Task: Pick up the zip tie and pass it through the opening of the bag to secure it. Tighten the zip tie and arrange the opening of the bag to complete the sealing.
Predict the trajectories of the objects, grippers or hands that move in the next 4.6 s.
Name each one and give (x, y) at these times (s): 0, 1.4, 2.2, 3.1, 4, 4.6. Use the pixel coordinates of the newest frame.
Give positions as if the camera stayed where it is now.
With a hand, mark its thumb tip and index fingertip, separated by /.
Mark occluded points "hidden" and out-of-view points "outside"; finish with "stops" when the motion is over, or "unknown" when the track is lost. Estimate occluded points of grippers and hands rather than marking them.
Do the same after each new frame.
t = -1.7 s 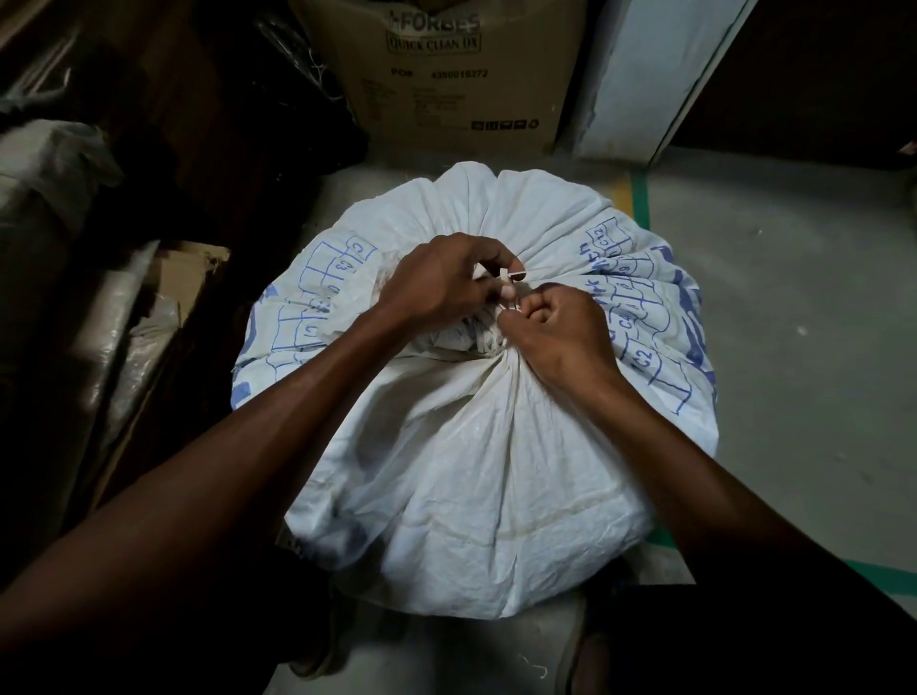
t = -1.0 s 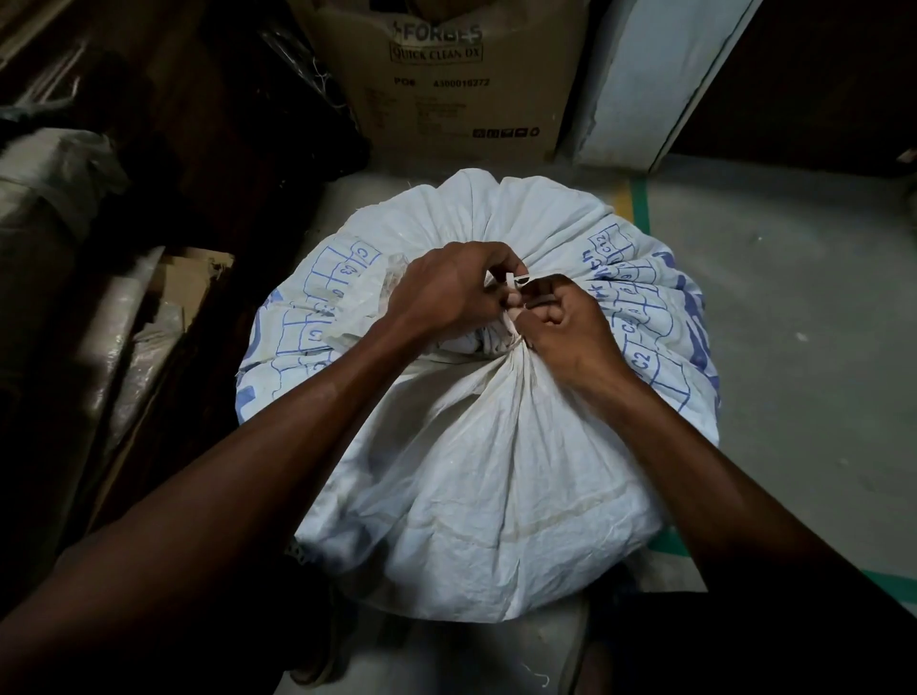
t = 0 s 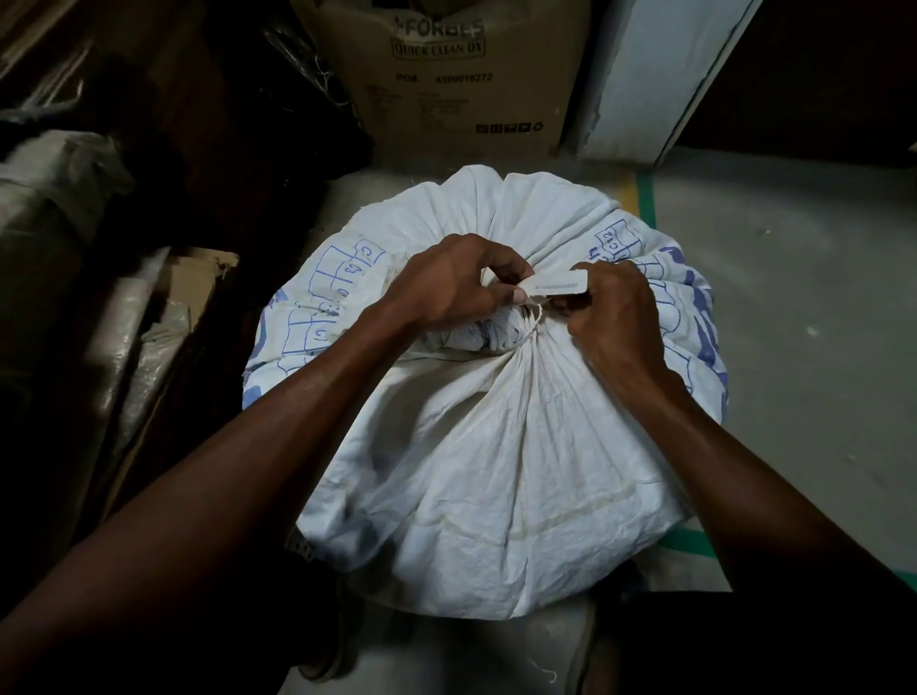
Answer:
white woven sack with blue writing: (487, 408) (494, 407) (507, 416) (497, 402) (487, 407) (488, 407)
white zip tie with tag: (545, 287) (520, 305) hidden hidden hidden hidden
left hand: (522, 290)/(527, 272) (463, 303)/(461, 236) (517, 180)/(509, 224) (539, 293)/(511, 258) (498, 269)/(495, 285) (501, 250)/(498, 257)
right hand: (570, 300)/(562, 294) (482, 333)/(518, 269) (462, 317)/(519, 263) (520, 254)/(521, 248) (520, 224)/(508, 240) (512, 244)/(516, 265)

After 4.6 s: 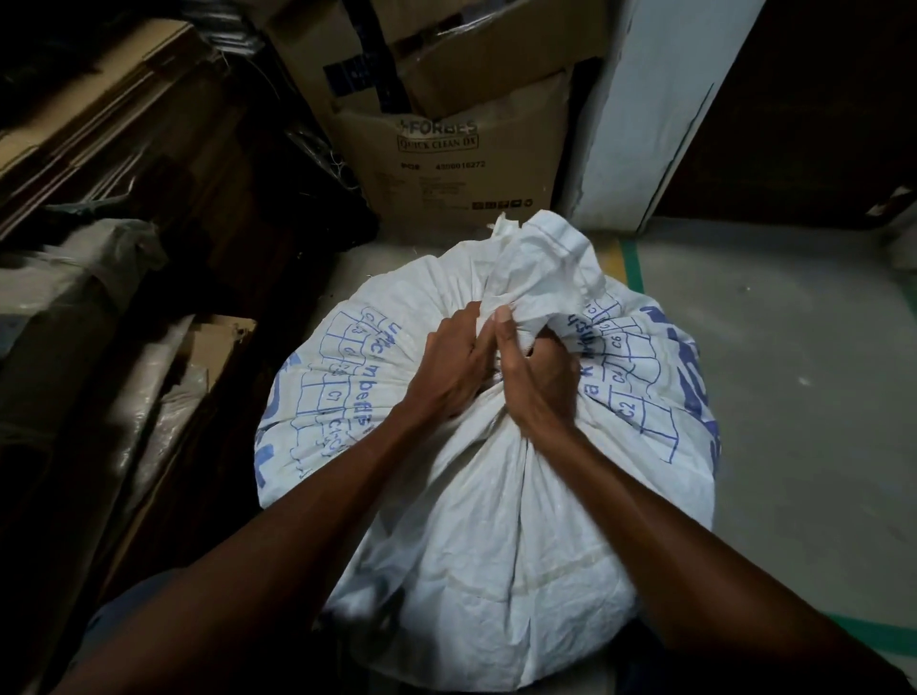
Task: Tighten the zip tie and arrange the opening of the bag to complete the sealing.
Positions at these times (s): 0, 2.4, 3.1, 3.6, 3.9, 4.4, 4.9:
white woven sack with blue writing: (490, 456) (497, 415) hidden hidden hidden hidden hidden
left hand: (497, 310)/(495, 317) (504, 184)/(501, 228) unknown
right hand: (506, 305)/(511, 324) (514, 175)/(512, 246) unknown

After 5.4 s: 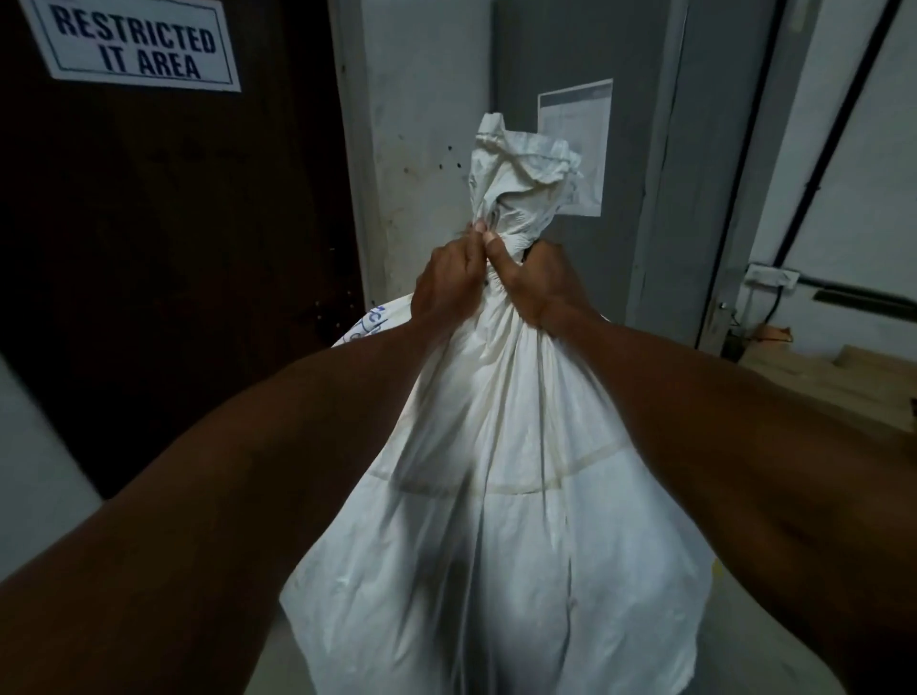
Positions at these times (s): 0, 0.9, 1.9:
white woven sack with blue writing: (499, 473) (522, 448) (502, 575)
left hand: (478, 226)/(485, 261) (491, 300)/(497, 321) (492, 521)/(489, 525)
right hand: (486, 230)/(510, 274) (501, 299)/(516, 326) (496, 523)/(507, 538)

